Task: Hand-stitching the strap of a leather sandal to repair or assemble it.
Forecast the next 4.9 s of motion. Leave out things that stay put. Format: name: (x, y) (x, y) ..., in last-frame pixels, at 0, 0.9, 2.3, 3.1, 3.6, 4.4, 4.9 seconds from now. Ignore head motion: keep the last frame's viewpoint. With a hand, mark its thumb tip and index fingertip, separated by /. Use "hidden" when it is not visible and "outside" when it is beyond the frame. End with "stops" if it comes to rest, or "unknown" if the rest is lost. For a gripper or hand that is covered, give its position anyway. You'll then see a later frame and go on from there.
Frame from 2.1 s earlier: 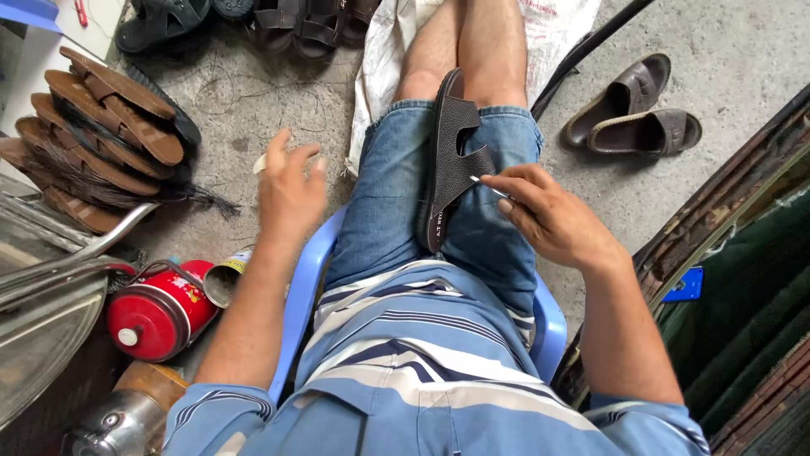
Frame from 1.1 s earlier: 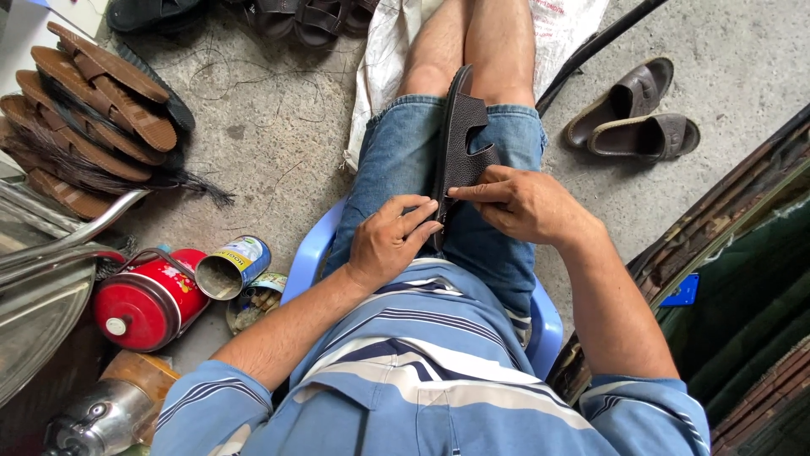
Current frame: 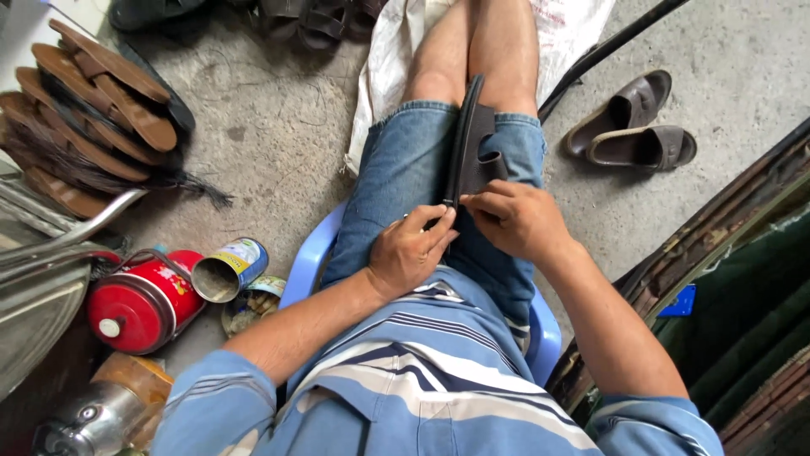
dark brown leather sandal: (471, 157) (469, 166) (467, 163) (467, 165) (463, 163) (463, 161) (450, 167)
stitching awl: (466, 206) (464, 210) (482, 204) hidden hidden (474, 201) (517, 275)
thin stitching thread: hidden (433, 194) (463, 207) hidden hidden hidden (464, 238)
left hand: (455, 234)/(459, 212) (429, 206)/(423, 189) (454, 208)/(459, 197) (441, 230)/(447, 225) (408, 215)/(420, 198) (427, 214)/(435, 196) (436, 230)/(417, 166)
right hand: (473, 213)/(468, 207) (466, 219)/(456, 204) (465, 218)/(463, 178) (487, 224)/(488, 229) (508, 196)/(501, 195) (457, 206)/(458, 197) (489, 262)/(480, 256)

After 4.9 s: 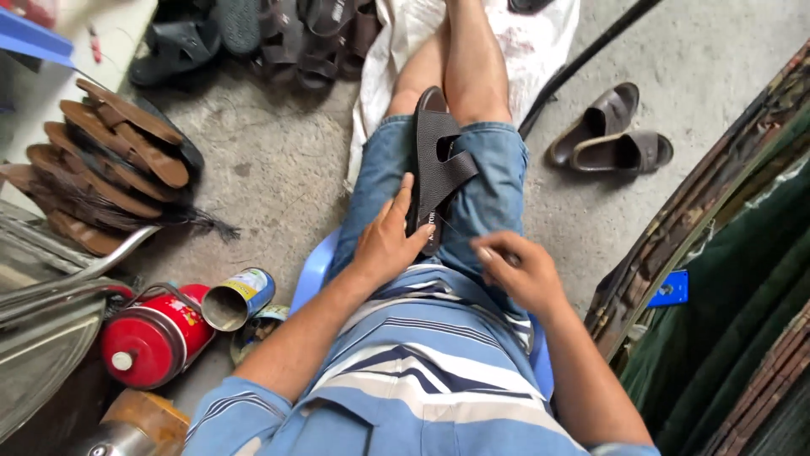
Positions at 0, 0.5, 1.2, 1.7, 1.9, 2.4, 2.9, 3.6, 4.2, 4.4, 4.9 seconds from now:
dark brown leather sandal: (437, 168) (351, 128) (379, 184) (438, 190) (439, 193) (432, 201) (429, 210) (437, 203) (436, 200) stops
stitching awl: (506, 257) (607, 310) (515, 261) (459, 231) (459, 236) (452, 251) (441, 257) (449, 248) (448, 248) (446, 247) (439, 245)
thin stitching thread: (454, 228) (482, 246) hidden hidden hidden hidden hidden hidden hidden hidden hidden
left hand: (429, 226)/(407, 170) (349, 208)/(330, 158) (358, 249)/(339, 191) (420, 253)/(415, 213) (423, 254)/(421, 215) (431, 290)/(418, 234) (389, 257)/(390, 232) (419, 278)/(421, 250) (418, 278)/(420, 249) (418, 276)/(422, 250) (422, 278)/(426, 253)
right hand: (479, 248)/(471, 244) (578, 284)/(574, 280) (546, 270)/(547, 245) (445, 241)/(450, 202) (447, 240)/(452, 204) (445, 257)/(444, 220) (460, 263)/(439, 248) (468, 256)/(438, 241) (467, 254)/(434, 241) stops

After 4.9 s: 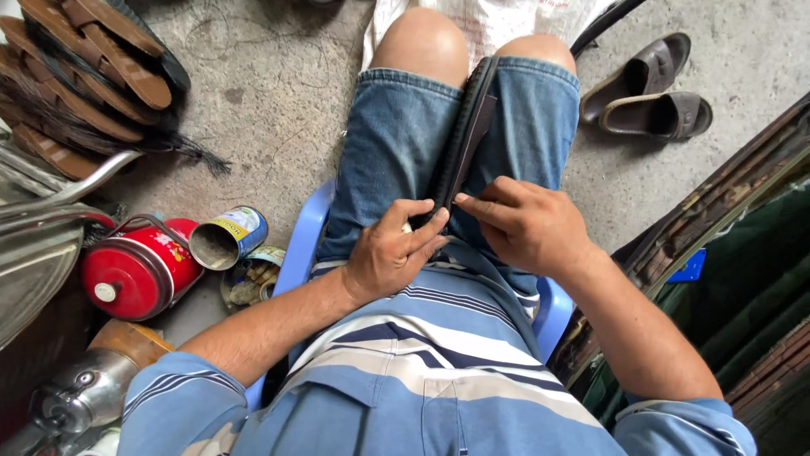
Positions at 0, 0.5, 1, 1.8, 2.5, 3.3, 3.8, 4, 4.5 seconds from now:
dark brown leather sandal: (464, 147) (466, 155) (471, 150) (467, 156) (470, 157) (465, 159) stops
stitching awl: (465, 207) (458, 204) (473, 204) (498, 204) (491, 228) (492, 214) (492, 205) (493, 207) (486, 205)
thin stitching thread: hidden hidden hidden (479, 202) (461, 214) (512, 203) (473, 200) (456, 199) (423, 197)
left hand: (438, 241)/(447, 213) (422, 235)/(432, 218) (436, 215)/(447, 204) (453, 215)/(469, 184) (443, 233)/(450, 227) (420, 220)/(429, 187) (408, 242)/(425, 219) (437, 219)/(440, 179) (332, 136)/(344, 144)
right hand: (486, 219)/(459, 203) (480, 217)/(464, 205) (476, 214)/(461, 200) (544, 236)/(505, 198) (469, 221)/(465, 219) (608, 185)/(604, 162) (475, 194)/(472, 190) (473, 198)/(470, 192) (498, 218)/(480, 192)

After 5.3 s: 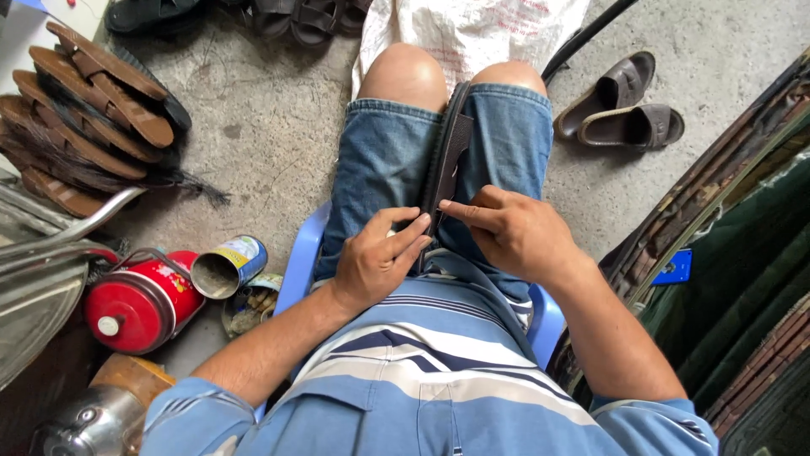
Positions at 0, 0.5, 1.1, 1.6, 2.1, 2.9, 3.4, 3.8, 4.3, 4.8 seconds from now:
stitching awl: (456, 215) hidden hidden (456, 220) (485, 207) hidden hidden (474, 207) (473, 215) (460, 208)
left hand: (426, 240)/(432, 219) (431, 242)/(436, 219) (406, 224)/(417, 218) (420, 221)/(455, 194) (459, 223)/(460, 200) (429, 237)/(434, 229) (397, 228)/(405, 223) (423, 248)/(420, 188) (368, 204)/(391, 183) (435, 239)/(434, 200)
right hand: (476, 227)/(445, 205) (466, 217)/(446, 210) (461, 223)/(448, 211) (472, 230)/(447, 209) (513, 225)/(479, 199) (559, 189)/(531, 190) (467, 212)/(456, 200) (459, 201)/(456, 194) (467, 229)/(461, 202) (479, 212)/(452, 201)

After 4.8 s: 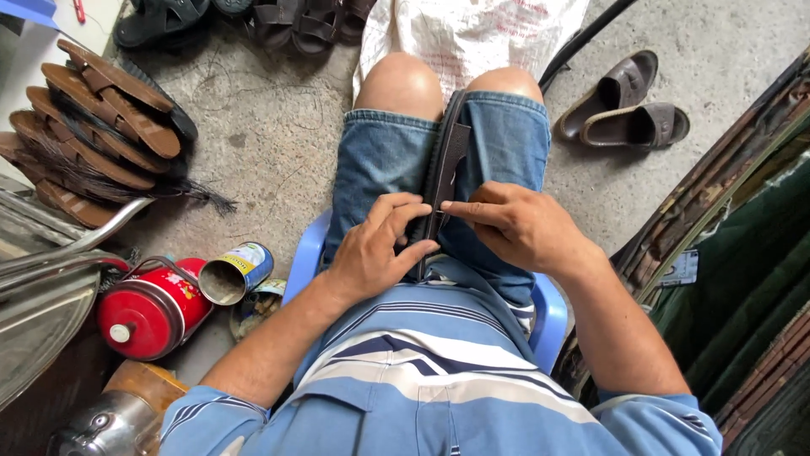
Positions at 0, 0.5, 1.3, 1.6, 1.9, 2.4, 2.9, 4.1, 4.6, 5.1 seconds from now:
stitching awl: (456, 215) (451, 213) (443, 209) (446, 212) (446, 214) (472, 223) (500, 233) (492, 213) (490, 241) (478, 228)
left hand: (432, 246)/(429, 207) (433, 244)/(435, 221) (388, 237)/(390, 231) (425, 233)/(437, 227) (423, 220)/(417, 195) (436, 231)/(454, 200) (448, 217)/(449, 211) (438, 228)/(439, 222) (425, 253)/(423, 248) (435, 242)/(433, 236)
right hand: (474, 218)/(446, 208) (476, 233)/(444, 213) (468, 224)/(451, 215) (466, 223)/(451, 213) (464, 224)/(448, 212) (539, 230)/(501, 203) (480, 253)/(475, 182) (461, 225)/(469, 232) (460, 245)/(465, 254) (766, 159)/(756, 162)

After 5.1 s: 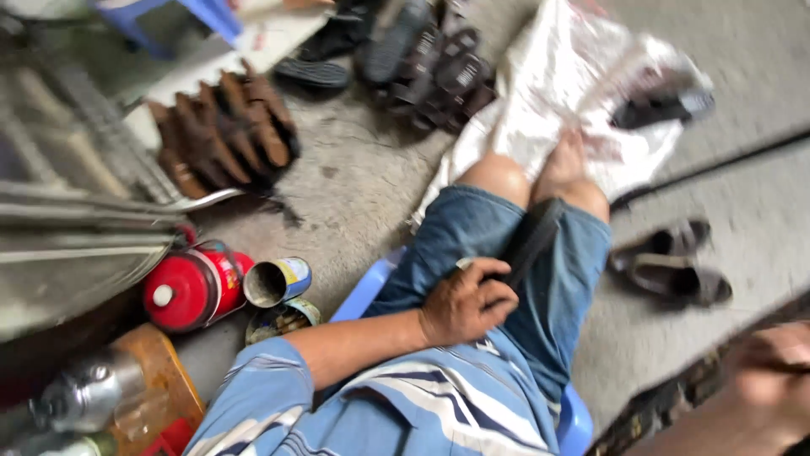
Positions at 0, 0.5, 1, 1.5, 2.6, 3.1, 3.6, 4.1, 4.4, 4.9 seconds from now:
stitching awl: (543, 308) (535, 294) (547, 287) (542, 293) hidden hidden hidden (524, 279) (526, 283) hidden
thin stitching thread: hidden (523, 289) hidden hidden hidden hidden hidden (494, 277) (510, 278) hidden
left hand: (510, 304)/(510, 299) (480, 285)/(487, 274) (510, 319)/(515, 309) (487, 285)/(500, 268) (507, 300)/(516, 277) (505, 300)/(515, 280) (507, 302)/(518, 282) (467, 279)/(472, 274) (505, 279)/(513, 266) (507, 283)/(536, 272)
right hand: outside/(809, 331) (535, 299)/(533, 288) (530, 276)/(532, 272) (530, 282)/(533, 276) (549, 297)/(525, 275) (551, 301)/(524, 276) (540, 288)/(522, 273) (543, 294)/(528, 278) (541, 297)/(529, 278) (584, 323)/(555, 285)

